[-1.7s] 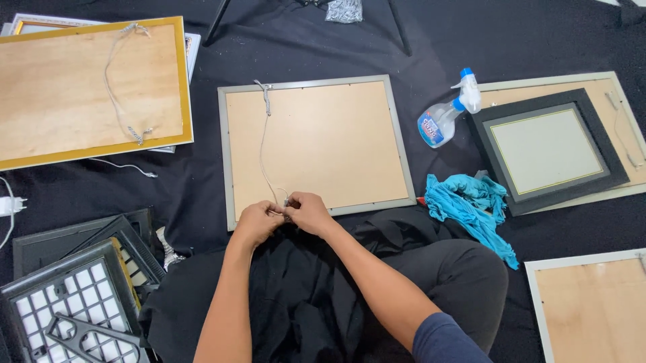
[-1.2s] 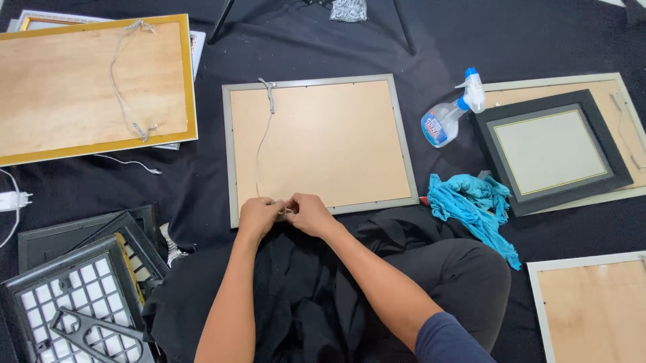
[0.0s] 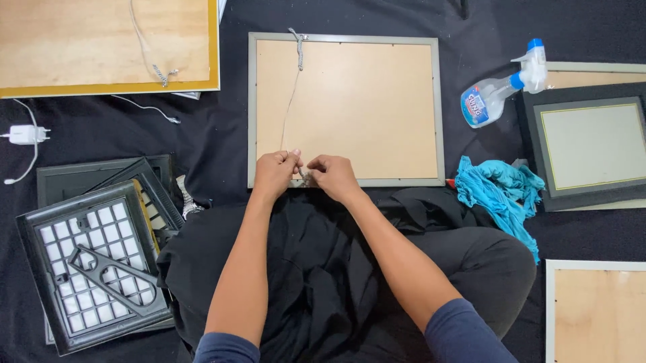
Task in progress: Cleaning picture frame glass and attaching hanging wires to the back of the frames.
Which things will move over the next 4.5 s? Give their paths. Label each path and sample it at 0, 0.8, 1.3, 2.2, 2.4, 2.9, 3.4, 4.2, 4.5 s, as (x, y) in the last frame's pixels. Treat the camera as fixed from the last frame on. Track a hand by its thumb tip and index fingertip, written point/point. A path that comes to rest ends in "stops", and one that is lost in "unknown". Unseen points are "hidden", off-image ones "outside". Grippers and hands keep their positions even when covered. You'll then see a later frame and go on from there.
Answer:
right hand: (312, 174)/(309, 168) (313, 172)/(310, 165) (302, 180)/(300, 168) (312, 173)/(309, 168) (319, 163)/(317, 157) (298, 185)/(302, 178) (313, 171)/(311, 170) (304, 185)/(297, 180) (304, 184)/(302, 179)

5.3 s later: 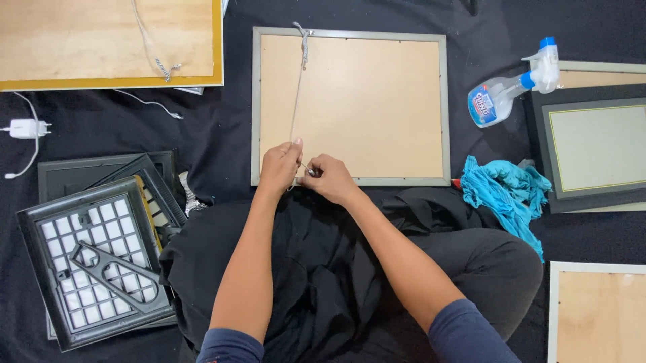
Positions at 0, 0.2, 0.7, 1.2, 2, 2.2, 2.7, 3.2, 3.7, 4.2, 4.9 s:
white hanging cord: (296, 109) (292, 110) (297, 111) (299, 113) (287, 121) (302, 123) (305, 122) (293, 125) (292, 127) (292, 127) (287, 123)
left hand: (296, 138)/(299, 160) (291, 137)/(294, 157) (300, 139)/(300, 161) (307, 145)/(302, 163) (288, 135)/(297, 153) (310, 159)/(308, 159) (313, 154)/(316, 159) (297, 139)/(303, 148) (298, 138)/(302, 142) (299, 139)/(304, 142) (287, 133)/(294, 135)
right hand: (303, 181)/(307, 176) (317, 171)/(315, 169) (302, 180)/(303, 174) (327, 162)/(329, 163) (327, 178)/(324, 175) (324, 188)/(320, 183) (323, 166)/(317, 163) (331, 180)/(325, 175) (324, 189)/(320, 184) (310, 183)/(301, 167) (316, 187)/(319, 184)

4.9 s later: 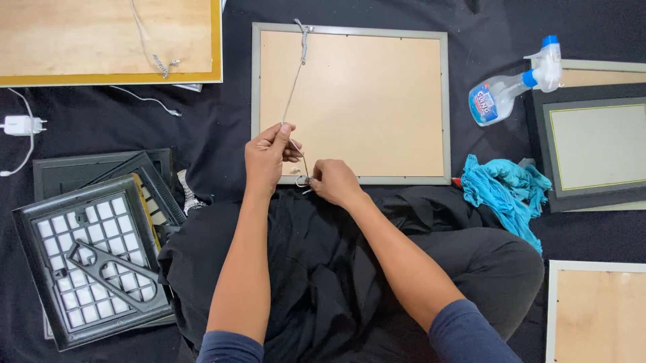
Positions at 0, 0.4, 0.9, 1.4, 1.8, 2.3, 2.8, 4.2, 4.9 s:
white hanging cord: (285, 117) (277, 122) (273, 131) (293, 131) (300, 136) (295, 135) (296, 129) (279, 124) (281, 121)
left hand: (286, 127)/(293, 129) (311, 158)/(304, 150) (303, 185)/(304, 179) (298, 178)/(292, 185) (305, 160)/(300, 167) (299, 149)/(296, 152) (302, 148)/(297, 156) (274, 133)/(285, 130) (292, 133)/(290, 142)
right hand: (314, 182)/(317, 179) (316, 182)/(316, 180) (325, 171)/(323, 172) (348, 163)/(351, 165) (308, 189)/(306, 180) (317, 176)/(322, 181) (333, 149)/(320, 121) (380, 137)/(364, 115) (388, 156)/(393, 154)

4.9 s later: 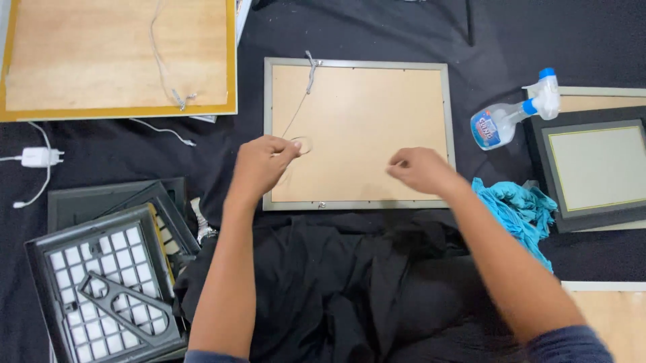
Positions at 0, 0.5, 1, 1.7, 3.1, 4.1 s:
gray picture frame: (358, 133) (372, 134) (365, 147) (346, 146) stops
white hanging cord: (287, 135) (286, 142) (286, 142) (289, 117) (307, 151) (310, 153)
left hand: (298, 146)/(295, 156) (283, 146)/(257, 131) (282, 148)/(253, 146) (295, 109)/(287, 106) (298, 98)/(300, 92) (301, 98)/(302, 101)
right hand: (390, 168)/(394, 165) (444, 150)/(460, 148) (441, 148)/(459, 155) (334, 121)/(328, 112) (313, 102)/(316, 98) (313, 88)/(308, 87)

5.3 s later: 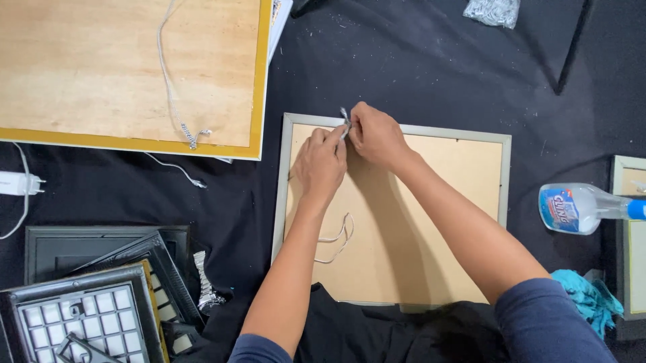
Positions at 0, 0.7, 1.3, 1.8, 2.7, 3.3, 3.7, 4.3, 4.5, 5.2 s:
white hanging cord: (343, 216) (347, 217) (346, 217) (349, 218) (352, 218) (353, 218) (353, 216) (354, 185) (353, 185) (354, 216)
left hand: (338, 145)/(344, 132) (338, 143)/(346, 135) (341, 145)/(346, 138) (344, 143)/(343, 141) (348, 152)/(353, 140) (345, 151)/(352, 139) (343, 156)/(352, 138) (351, 150)/(351, 137) stops

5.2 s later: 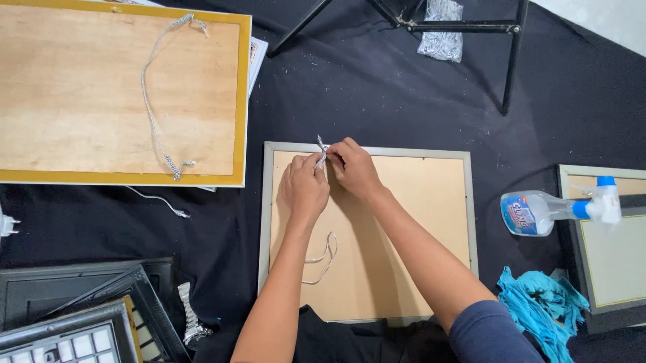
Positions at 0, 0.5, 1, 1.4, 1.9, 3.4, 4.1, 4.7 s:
white hanging cord: (329, 234) (330, 233) (332, 205) (359, 176) (334, 192) (338, 192) stops
right hand: (331, 157)/(330, 156) (337, 159)/(333, 158) (331, 155)/(332, 160) (345, 145)/(343, 145) (342, 159)/(336, 157) (331, 160)/(331, 157) stops

